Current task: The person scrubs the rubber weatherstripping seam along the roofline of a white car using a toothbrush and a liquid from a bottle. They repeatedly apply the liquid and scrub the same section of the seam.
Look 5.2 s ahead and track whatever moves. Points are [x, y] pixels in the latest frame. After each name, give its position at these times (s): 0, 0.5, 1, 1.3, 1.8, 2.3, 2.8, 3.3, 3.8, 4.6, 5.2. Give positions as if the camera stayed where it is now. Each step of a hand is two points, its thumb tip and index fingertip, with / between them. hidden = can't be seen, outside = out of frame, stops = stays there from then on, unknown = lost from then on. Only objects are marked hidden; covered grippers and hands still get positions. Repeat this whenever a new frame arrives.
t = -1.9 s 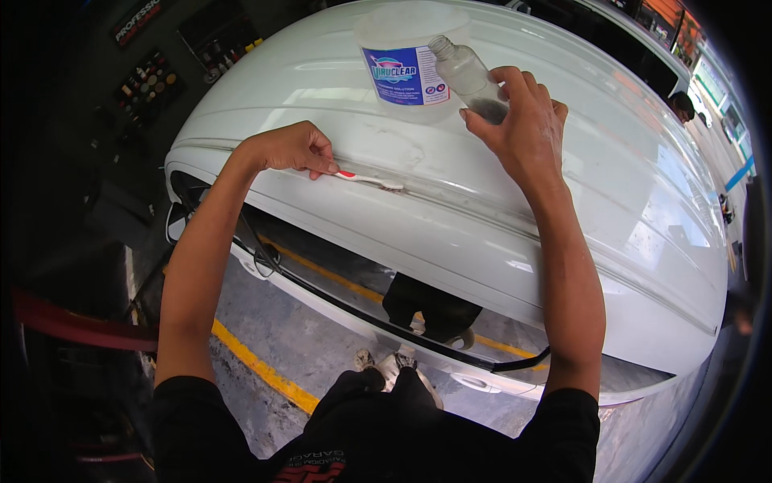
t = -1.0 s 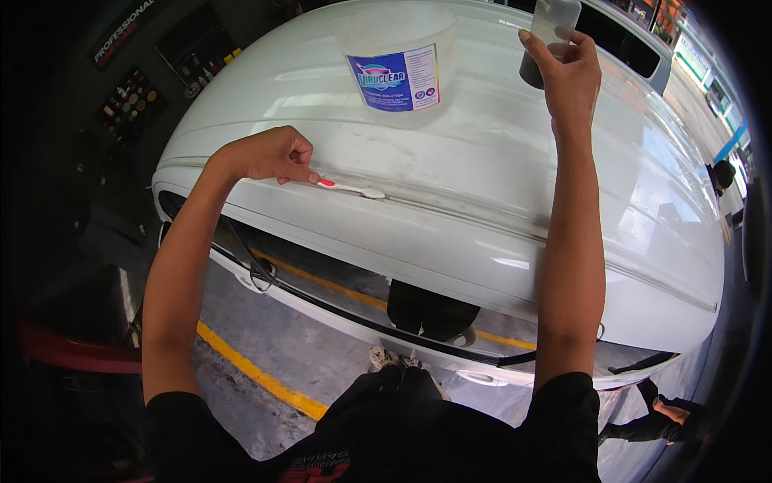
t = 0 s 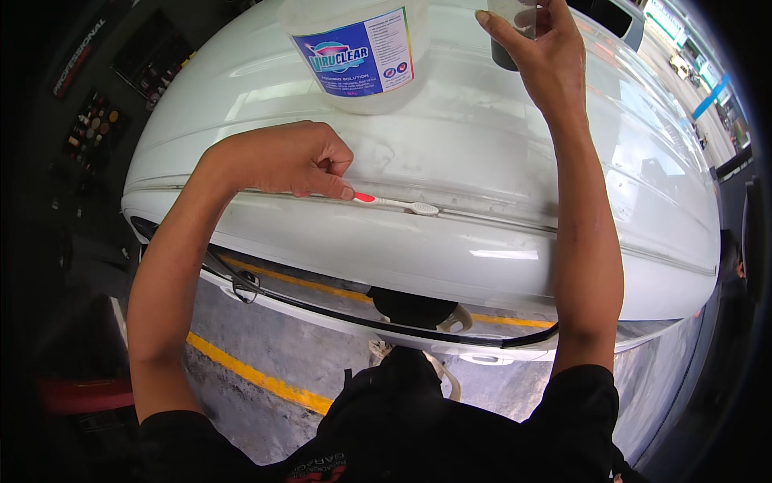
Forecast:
red and white toothbrush: [375, 200] [307, 194] [369, 200] [349, 201] [312, 194] [368, 196] [321, 197] [344, 194] [282, 195] [333, 194] [329, 191]
clear plastic bottle with dark liquid: [513, 19] [521, 16] [517, 17] [512, 19] [511, 16] [511, 16] [512, 15] [512, 9] [506, 13] [492, 15] [494, 13]
left hand: [345, 197]/[307, 189] [294, 194]/[253, 185] [336, 199]/[298, 191] [326, 205]/[288, 195] [300, 194]/[264, 188] [339, 195]/[300, 183] [302, 199]/[260, 192] [320, 193]/[280, 187] [265, 197]/[228, 195] [298, 194]/[260, 188] [308, 195]/[268, 191]
right hand: [484, 15]/[524, 6] [495, 10]/[531, 3] [493, 15]/[531, 10] [477, 25]/[521, 9] [475, 20]/[519, 2] [486, 16]/[525, 8] [488, 16]/[525, 8] [477, 21]/[520, 5] [474, 21]/[515, 4] [461, 30]/[501, 8] [463, 31]/[502, 9]

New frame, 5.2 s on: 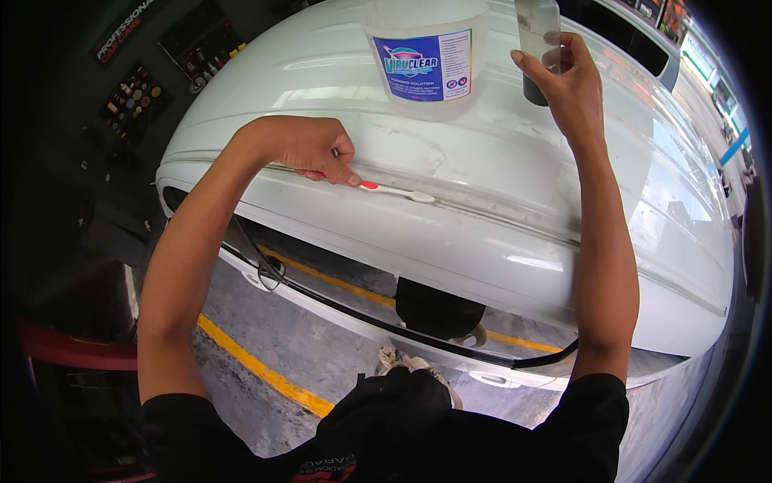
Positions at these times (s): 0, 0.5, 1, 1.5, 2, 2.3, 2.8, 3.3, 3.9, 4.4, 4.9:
red and white toothbrush: [379, 187] [363, 183] [331, 184] [414, 196] [418, 197] [332, 180] [370, 187] [278, 175] [358, 185] [327, 173] [305, 176]
left hand: [358, 187]/[321, 178] [340, 185]/[303, 171] [319, 187]/[284, 179] [393, 193]/[350, 180] [383, 191]/[343, 180] [317, 183]/[282, 175] [339, 185]/[300, 178] [266, 180]/[235, 179] [340, 187]/[295, 180] [307, 176]/[265, 163] [291, 181]/[252, 171]

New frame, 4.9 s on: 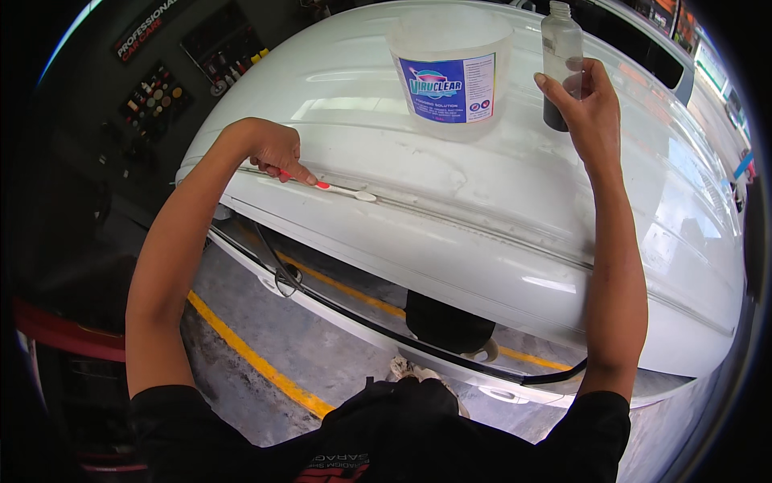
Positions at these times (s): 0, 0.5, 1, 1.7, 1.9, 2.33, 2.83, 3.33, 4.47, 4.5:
red and white toothbrush: [330, 187] [381, 201] [330, 185] [396, 197] [362, 193] [401, 201] [317, 187] [295, 182] [306, 182] [281, 180]
clear plastic bottle with dark liquid: [562, 68] [559, 72] [566, 68] [565, 69] [565, 68] [563, 72] [563, 65] [564, 65] [541, 74] [537, 72]
left hand: [317, 192]/[278, 179] [349, 194]/[310, 182] [316, 187]/[279, 171] [376, 200]/[328, 182] [350, 200]/[304, 186] [366, 200]/[318, 184] [313, 191]/[271, 181] [292, 189]/[255, 180] [291, 185]/[250, 180] [270, 182]/[230, 180]
right hand: [538, 81]/[567, 69] [535, 82]/[565, 70] [539, 79]/[569, 67] [540, 80]/[569, 71] [540, 80]/[569, 69] [539, 82]/[567, 70] [540, 78]/[568, 67] [541, 76]/[567, 68] [519, 89]/[547, 74] [517, 87]/[545, 72]

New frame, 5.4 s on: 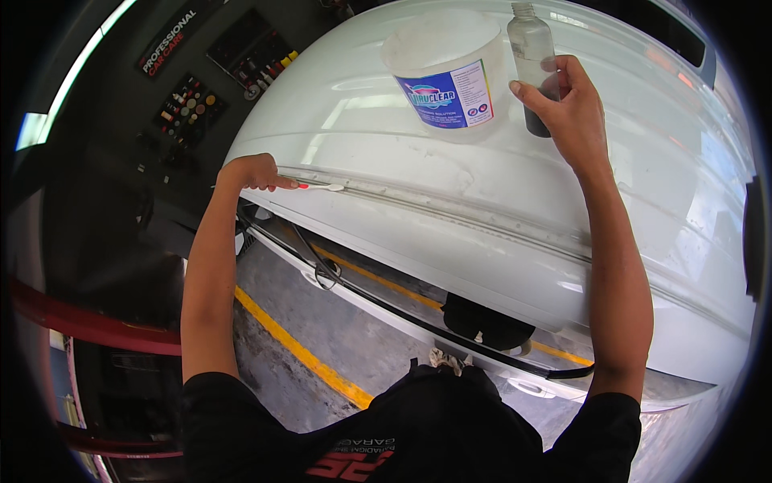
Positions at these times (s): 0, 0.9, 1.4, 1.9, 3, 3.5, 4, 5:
red and white toothbrush: [309, 186] [387, 185] [331, 181] [353, 183] [375, 189] [323, 180] [354, 185] [325, 185]
clear plastic bottle with dark liquid: [534, 70] [556, 75] [556, 70] stops
left hand: [298, 189]/[268, 189] [365, 182]/[331, 176] [318, 182]/[289, 176] [339, 183]/[305, 177] [360, 189]/[322, 179] [311, 182]/[276, 173] [340, 189]/[305, 179] [322, 190]/[286, 183]
right hand: [515, 86]/[545, 71] [533, 90]/[563, 76] stops

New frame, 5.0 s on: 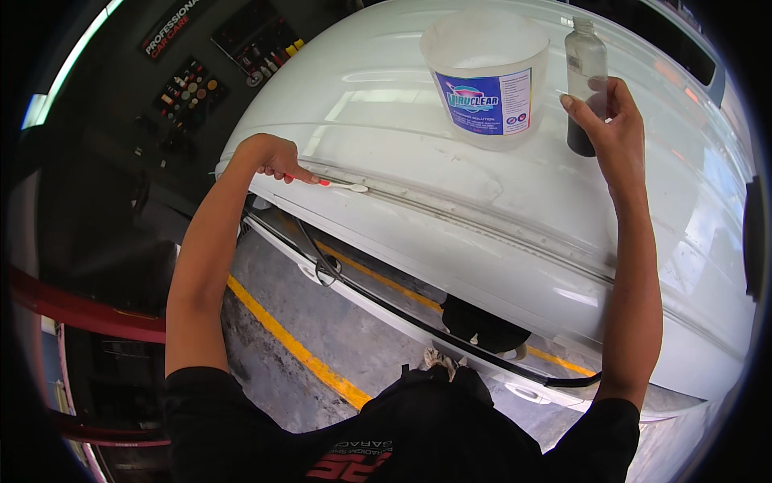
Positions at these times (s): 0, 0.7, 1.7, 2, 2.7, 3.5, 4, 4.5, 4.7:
red and white toothbrush: [330, 184] [333, 182] [349, 178] [380, 185] [362, 183] [331, 181] [392, 191] [423, 199] [370, 183]
left hand: [327, 189]/[288, 180] [323, 188]/[285, 178] [337, 184]/[298, 174] [364, 187]/[322, 172] [349, 186]/[309, 173] [322, 184]/[285, 171] [377, 195]/[335, 177] [408, 199]/[361, 178] [359, 190]/[315, 177]

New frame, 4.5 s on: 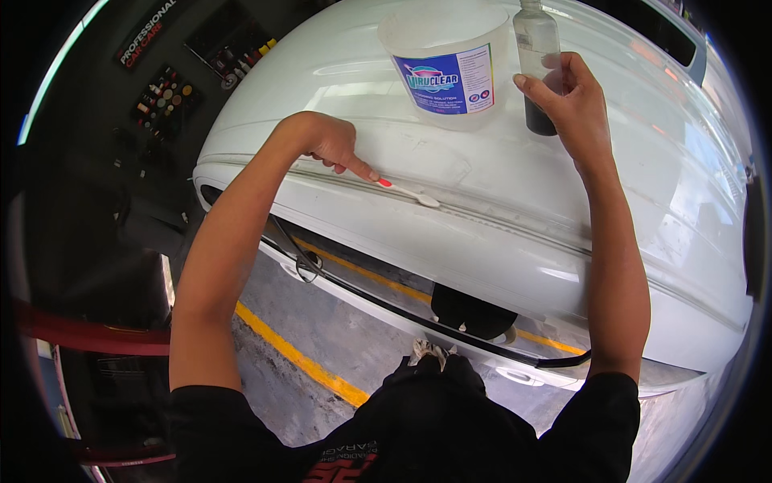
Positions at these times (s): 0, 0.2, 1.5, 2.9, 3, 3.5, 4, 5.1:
red and white toothbrush: [392, 186] [338, 175] [322, 267] [573, 233] [531, 210] [478, 195] [370, 171] [389, 170]
clear plastic bottle with dark liquid: [539, 66] [558, 60] [361, 290] [291, 269] [273, 247] [233, 129] [241, 126] [244, 129]
left hand: [376, 187]/[328, 171] [327, 182]/[283, 173] [336, 304]/[352, 300] [303, 295]/[305, 261] [292, 275]/[288, 243] [250, 138]/[238, 131] [255, 136]/[239, 132] [257, 140]/[243, 138]
right hand: [515, 80]/[542, 67] [533, 72]/[556, 63] [340, 324]/[372, 290] [582, 248]/[593, 252] [537, 221]/[556, 225] [489, 204]/[512, 215] [374, 174]/[391, 175] [394, 175]/[415, 178]

